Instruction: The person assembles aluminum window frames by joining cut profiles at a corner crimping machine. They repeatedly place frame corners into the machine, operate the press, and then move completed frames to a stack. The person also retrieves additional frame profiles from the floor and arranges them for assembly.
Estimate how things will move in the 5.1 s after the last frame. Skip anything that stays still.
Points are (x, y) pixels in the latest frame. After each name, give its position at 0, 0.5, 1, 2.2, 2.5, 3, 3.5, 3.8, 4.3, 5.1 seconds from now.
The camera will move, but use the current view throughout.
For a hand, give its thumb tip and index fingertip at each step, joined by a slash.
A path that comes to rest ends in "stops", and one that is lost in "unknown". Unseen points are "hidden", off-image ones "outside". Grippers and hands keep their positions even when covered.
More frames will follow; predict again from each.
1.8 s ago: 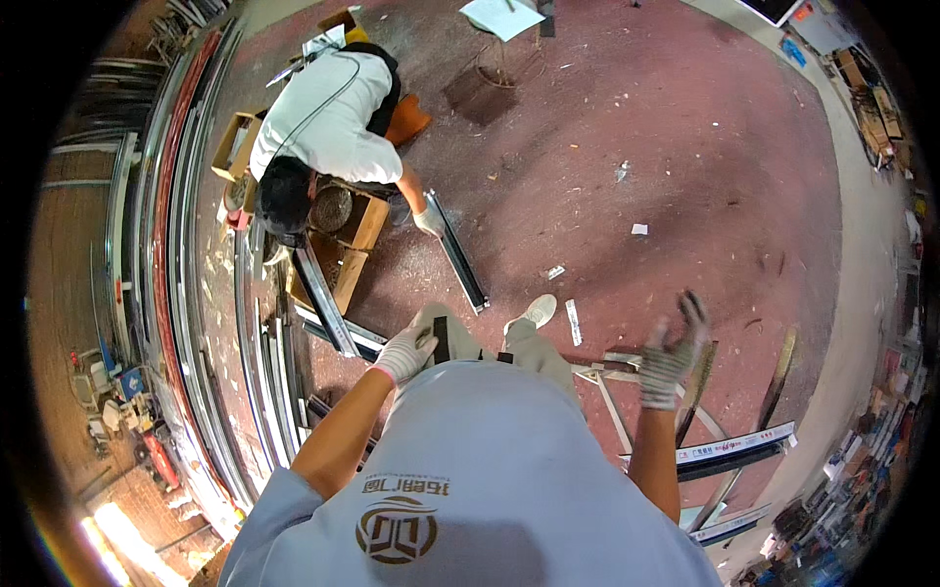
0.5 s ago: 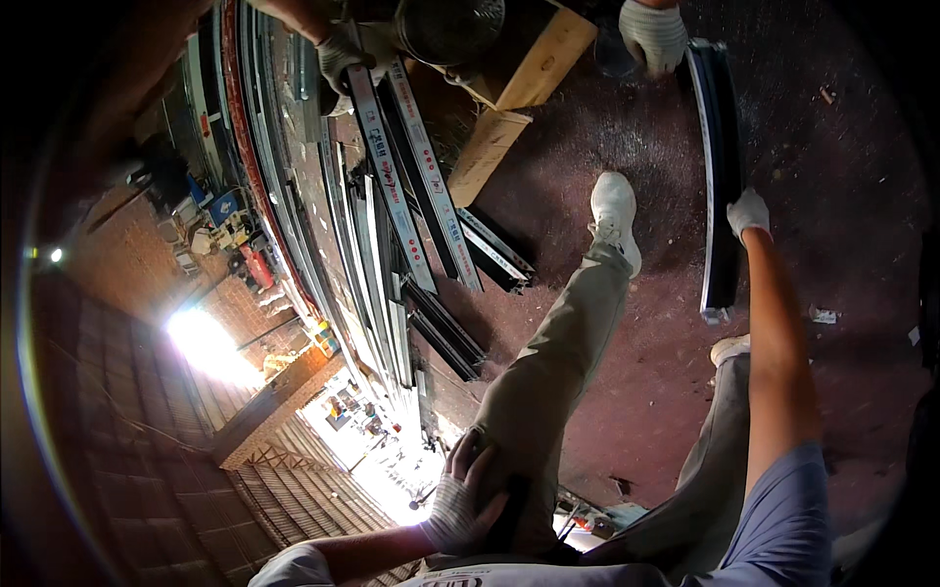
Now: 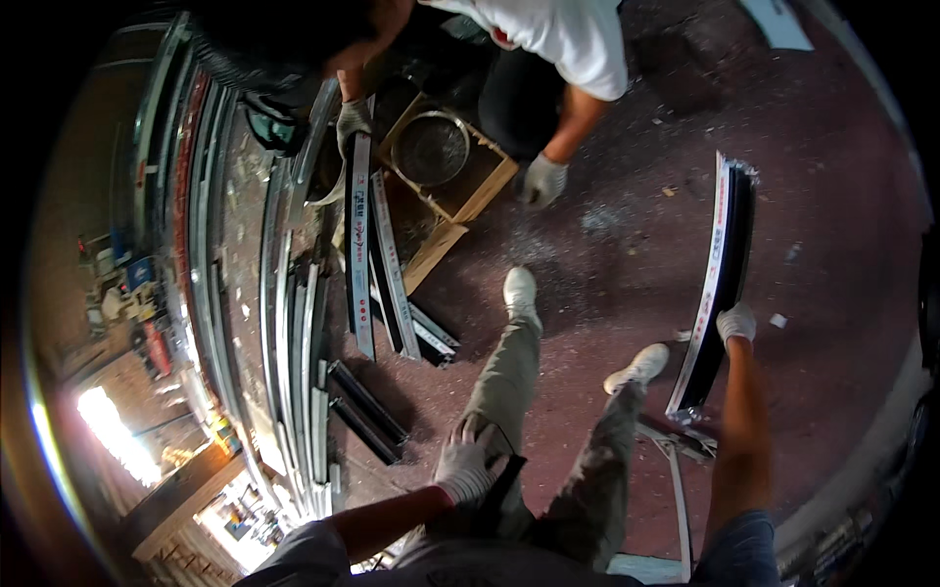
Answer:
short black aluminum profile with printed film: (723, 286) (691, 476) (534, 571) outside outside outside outside outside outside outside
left hand: (503, 458)/(490, 423) (501, 431)/(501, 387) (539, 572)/(551, 544) outside outside outside outside outside outside outside
right hand: (723, 313)/(734, 309) (687, 507)/(698, 497) (526, 586)/(538, 572) outside outside outside outside outside outside outside

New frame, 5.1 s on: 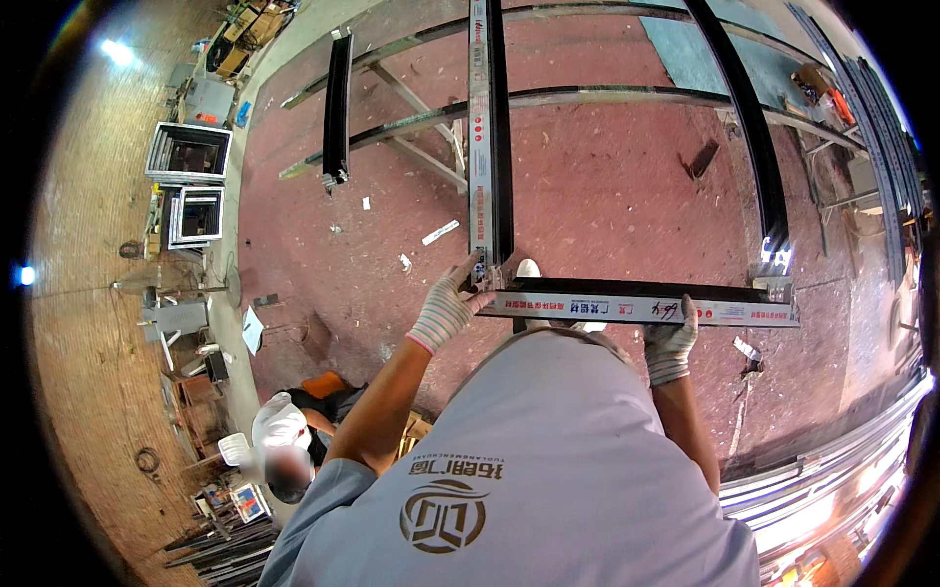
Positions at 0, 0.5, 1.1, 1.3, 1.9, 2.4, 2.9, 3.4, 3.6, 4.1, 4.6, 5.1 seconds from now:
long black aluminum profile with printed film: (489, 117) (491, 111) (494, 110) (499, 110) (497, 111) (493, 116) (492, 121) (494, 117) (493, 118) (491, 90) (497, 79) (488, 75)
left hand: (491, 294)/(480, 252) (496, 321)/(476, 254) (498, 327)/(476, 254) (497, 331)/(474, 252) (496, 323)/(472, 255) (499, 324)/(475, 262) (491, 314)/(475, 255) (482, 308)/(476, 257) (481, 306)/(476, 256) (470, 307)/(471, 266) (503, 194)/(496, 181) (504, 197)/(495, 184)
right hand: (685, 297)/(678, 294) (686, 296)/(679, 292) (685, 298)/(679, 292) (684, 299)/(677, 292) (686, 293)/(674, 287) (688, 283)/(677, 280) (687, 292)/(680, 288) (686, 287)/(678, 284) (686, 285)/(679, 282) (680, 290)/(672, 283) (672, 302)/(660, 291) (715, 307)/(708, 298)

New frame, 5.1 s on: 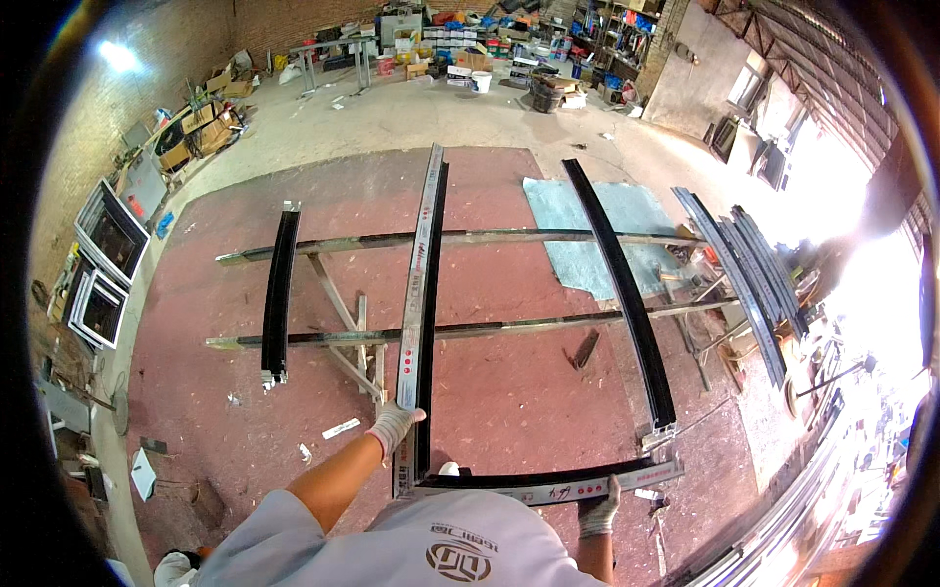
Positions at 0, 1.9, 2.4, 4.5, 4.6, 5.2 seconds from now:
short black aluminum profile with printed film: (546, 486) (564, 460) (553, 468) (540, 478) stops
long black aluminum profile with printed film: (420, 301) (500, 394) stops
long black aluminum profile with printed film: (626, 286) (626, 286) (630, 324) (617, 320) (617, 321) (620, 329)
left hand: (425, 414)/(415, 400) (576, 471)/(572, 440) (572, 482)/(570, 448) (587, 482)/(574, 454) stops
right hand: (614, 479)/(607, 474) (637, 455)/(610, 458) (656, 389)/(651, 389) (636, 389)/(647, 370) stops

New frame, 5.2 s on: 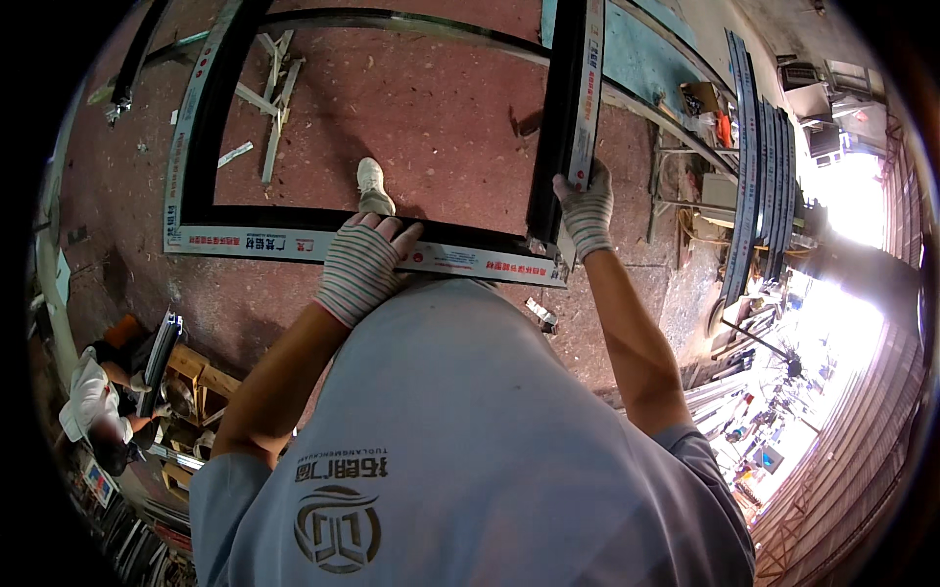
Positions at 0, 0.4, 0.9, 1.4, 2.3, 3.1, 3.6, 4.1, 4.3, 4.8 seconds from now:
short black aluminum profile with printed film: (361, 245) (360, 244) (360, 248) (356, 246) (340, 237) (412, 161) stops
long black aluminum profile with printed film: (210, 76) (210, 76) (210, 76) (210, 76) (241, 12) outside stops
long black aluminum profile with printed film: (574, 81) (574, 75) (580, 87) (577, 87) (582, 54) (607, 0) stops
left hand: (411, 272)/(415, 225) (408, 271)/(415, 223) (410, 274)/(405, 220) (405, 274)/(404, 223) (317, 238)/(313, 202) (250, 274)/(223, 247) (212, 399)/(218, 401) (195, 365)/(201, 364) (165, 374)/(171, 373) (132, 314)/(141, 314)
right hand: (555, 178)/(584, 159) (553, 182)/(583, 160) (553, 198)/(581, 176) (549, 202)/(580, 181) (551, 169)/(590, 145) (506, 125)/(530, 101) (139, 168)/(139, 155) (99, 102)/(106, 86) (80, 133)/(87, 117) unknown

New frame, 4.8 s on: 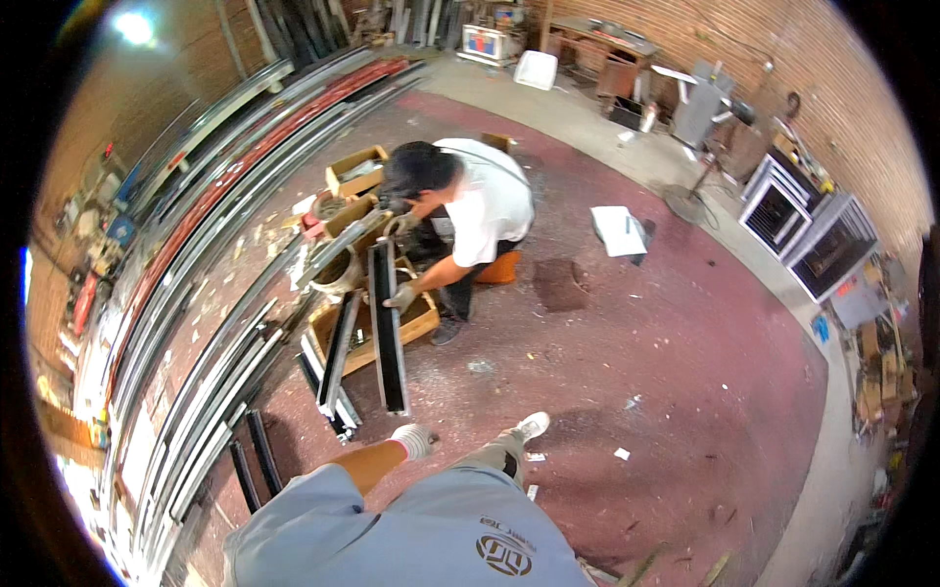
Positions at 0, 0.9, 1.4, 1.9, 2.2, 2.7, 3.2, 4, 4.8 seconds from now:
left hand: (439, 443)/(436, 437) (648, 385)/(642, 380) (736, 405)/(733, 401) (795, 489)/(794, 485) (780, 556)/(776, 556) outside unknown
right hand: (684, 540)/(685, 545) outside outside outside outside outside unknown

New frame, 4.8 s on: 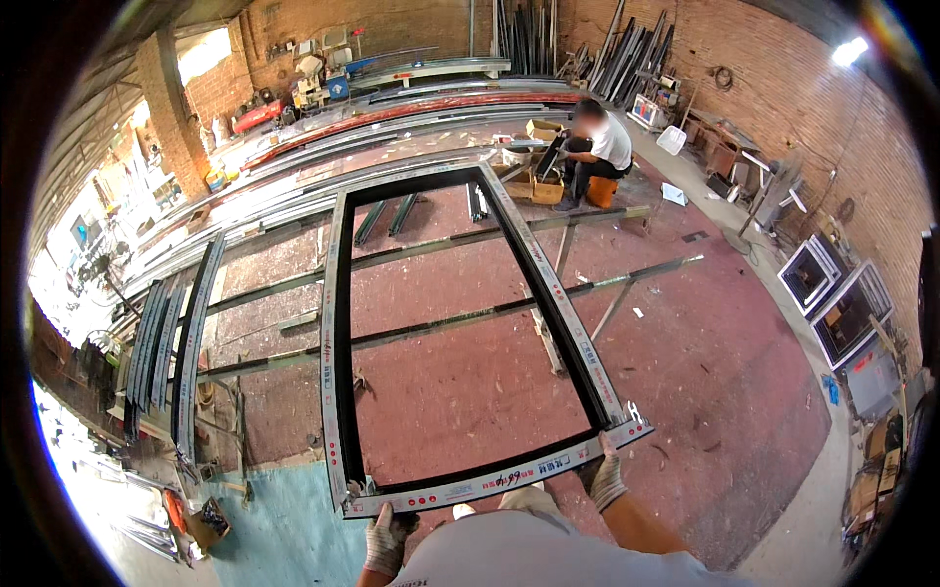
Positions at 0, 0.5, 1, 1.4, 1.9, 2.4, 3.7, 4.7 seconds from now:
long black aluminum profile with printed film: (336, 330) (336, 330) (336, 330) (336, 330) (336, 330) (332, 349) (330, 348) (327, 363)
short black aluminum profile with printed film: (499, 474) (502, 477) (491, 485) (482, 488) (481, 487) (492, 486) stops
left hand: (383, 503)/(394, 501) (379, 497)/(395, 492) (391, 493)/(399, 495) (382, 506)/(390, 507) (386, 509)/(390, 508) (368, 524)/(331, 477) stops
right hand: (603, 431)/(588, 429) (606, 444)/(594, 440) (616, 445)/(598, 445) (599, 447)/(583, 447) (595, 447)/(581, 445) (583, 447)/(571, 450) (591, 443)/(574, 448) (504, 483)/(502, 490)

